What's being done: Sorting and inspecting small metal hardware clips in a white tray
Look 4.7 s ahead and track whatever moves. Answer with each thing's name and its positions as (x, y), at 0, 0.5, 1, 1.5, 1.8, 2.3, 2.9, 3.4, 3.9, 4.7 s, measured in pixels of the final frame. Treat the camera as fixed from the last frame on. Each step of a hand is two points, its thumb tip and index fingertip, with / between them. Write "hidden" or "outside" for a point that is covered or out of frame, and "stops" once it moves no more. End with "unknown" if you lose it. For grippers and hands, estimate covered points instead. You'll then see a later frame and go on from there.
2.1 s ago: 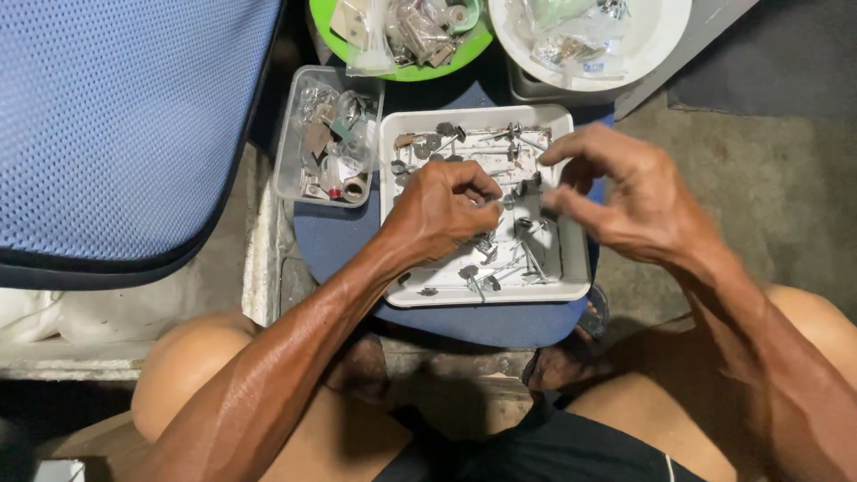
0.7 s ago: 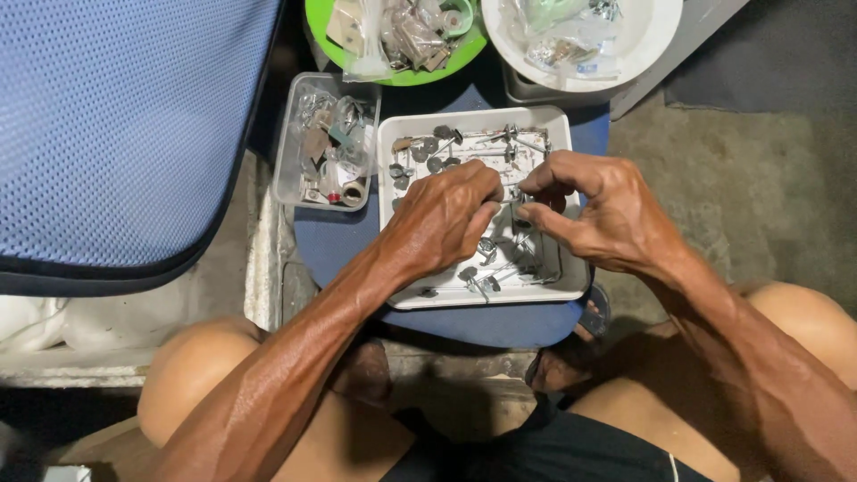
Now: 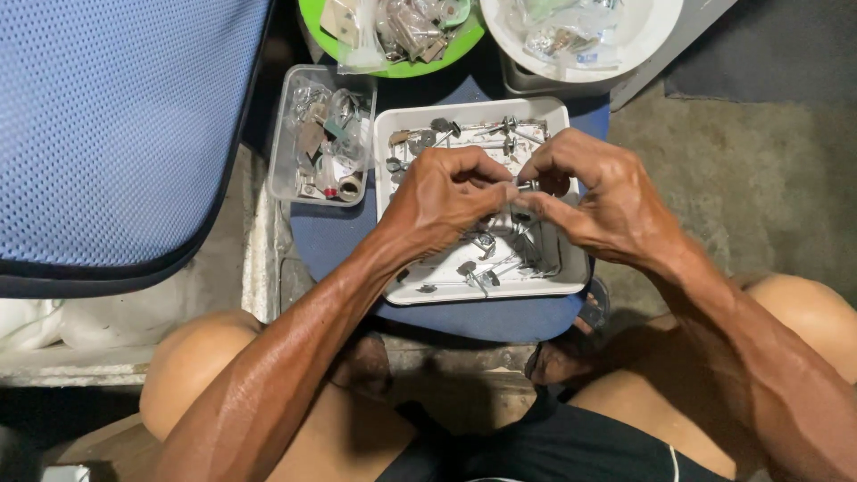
metal roofing nail: (470, 273) (477, 282) (497, 224) (509, 198) (510, 196) (511, 194) (534, 232) hidden hidden hidden
metal roofing nail: hidden hidden hidden (489, 270) (489, 270) (489, 270) (489, 270) (489, 270) (505, 194) (522, 179)
left hand: (509, 190)/(509, 185) (454, 287)/(463, 281) (491, 228)/(481, 224) (496, 202)/(497, 202) (487, 199)/(492, 200) (492, 196)/(493, 202) (470, 213)/(470, 216) (477, 207)/(466, 209) (491, 201)/(496, 189) (513, 183)/(503, 173)
right hand: (527, 195)/(527, 179) (534, 246)/(517, 226) (516, 241)/(511, 225) (518, 217)/(514, 191) (529, 197)/(524, 184) (509, 197)/(508, 184) (551, 230)/(567, 233) (497, 273)/(488, 264) (524, 199)/(527, 195) (500, 198)/(509, 156)

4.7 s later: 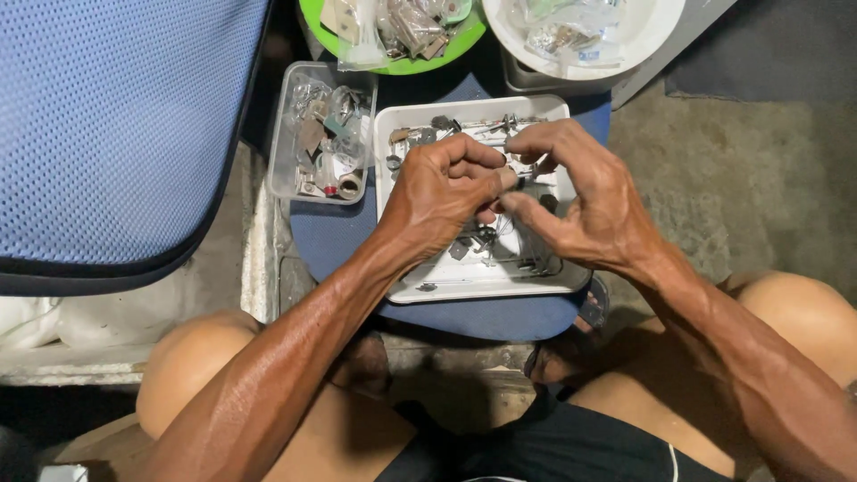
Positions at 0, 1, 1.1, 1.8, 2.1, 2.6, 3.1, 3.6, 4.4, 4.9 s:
left hand: (515, 179)/(505, 169) (466, 216)/(457, 213) (481, 241)/(481, 237) (478, 201)/(489, 201) (481, 192)/(490, 198) (487, 195)/(495, 197) (495, 192)/(488, 189) (478, 228)/(486, 232) (505, 187)/(503, 174) (516, 187)/(516, 168)
right hand: (502, 194)/(511, 152) (524, 199)/(515, 167) (532, 198)/(521, 185) (532, 195)/(531, 182) (538, 193)/(532, 177) (526, 191)/(518, 193) (544, 198)/(548, 192) (540, 223)/(534, 213) (537, 181)/(542, 182) (526, 181)/(536, 180)

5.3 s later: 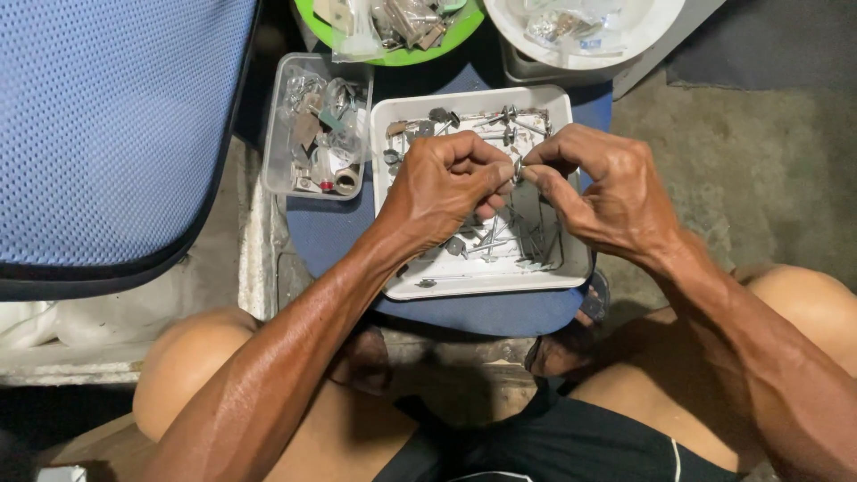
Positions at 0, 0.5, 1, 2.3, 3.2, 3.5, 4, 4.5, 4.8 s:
metal roofing nail: (517, 170) (528, 167) (536, 173) (509, 168) (510, 196) hidden hidden hidden hidden
left hand: (511, 167)/(507, 173) (513, 168)/(511, 164) (513, 175)/(503, 175) (471, 175)/(486, 179) (510, 206)/(497, 195) (435, 184)/(457, 185) (500, 179)/(495, 175) (499, 181)/(503, 180) (501, 173)/(504, 186)
right hand: (528, 167)/(531, 166) (520, 176)/(520, 153) (542, 178)/(536, 164) (523, 183)/(520, 160) (522, 193)/(526, 193) (538, 223)/(550, 226) (532, 170)/(524, 156) (545, 168)/(543, 164) (527, 167)/(522, 164)

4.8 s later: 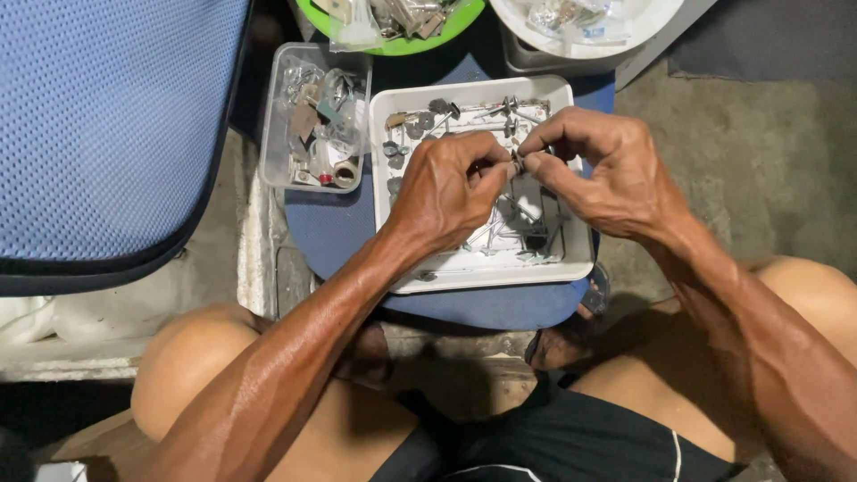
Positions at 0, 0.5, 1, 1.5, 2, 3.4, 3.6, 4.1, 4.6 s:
metal roofing nail: (520, 159) (537, 170) (538, 173) hidden hidden hidden hidden hidden hidden
metal roofing nail: hidden hidden hidden (556, 170) (547, 194) hidden hidden hidden hidden
metal roofing nail: hidden hidden hidden hidden hidden (520, 175) (523, 155) (521, 168) (534, 154)
left hand: (505, 164)/(507, 177) (489, 190)/(483, 201) (484, 167)/(474, 170) (514, 181)/(511, 191) (507, 197)/(505, 205) (482, 174)/(481, 169) (513, 185)/(518, 173) (501, 182)/(495, 191) (507, 167)/(504, 182)
right hand: (531, 157)/(526, 154) (563, 163)/(565, 163) (518, 265)/(513, 255) (567, 172)/(555, 153) (537, 197)/(536, 187) (530, 179)/(529, 166) (527, 165)/(524, 142) (541, 164)/(542, 158) (534, 160)/(531, 154)

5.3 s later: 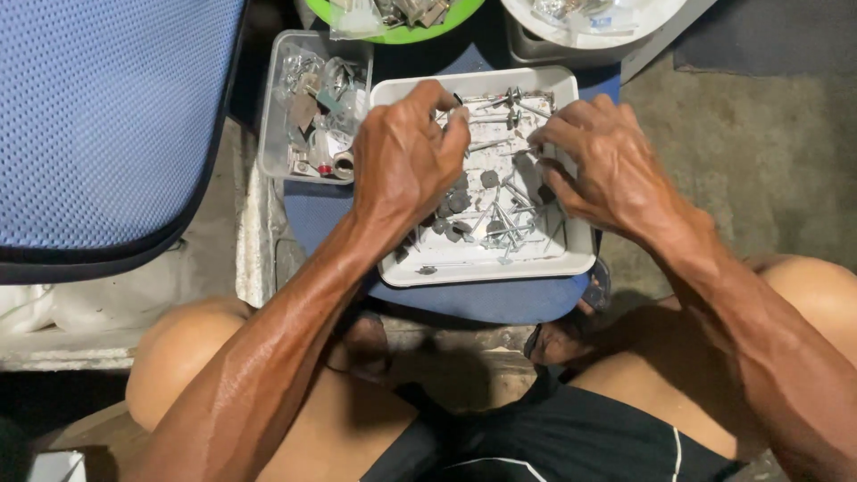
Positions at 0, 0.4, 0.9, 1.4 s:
metal roofing nail: hidden (518, 154) (518, 139) (517, 136)
left hand: (449, 117)/(454, 117) (489, 158)/(488, 143) (486, 144)/(501, 149) (499, 138)/(507, 148)
right hand: (554, 171)/(545, 150) (546, 162)/(537, 150) (538, 142)/(536, 119) (532, 137)/(531, 127)

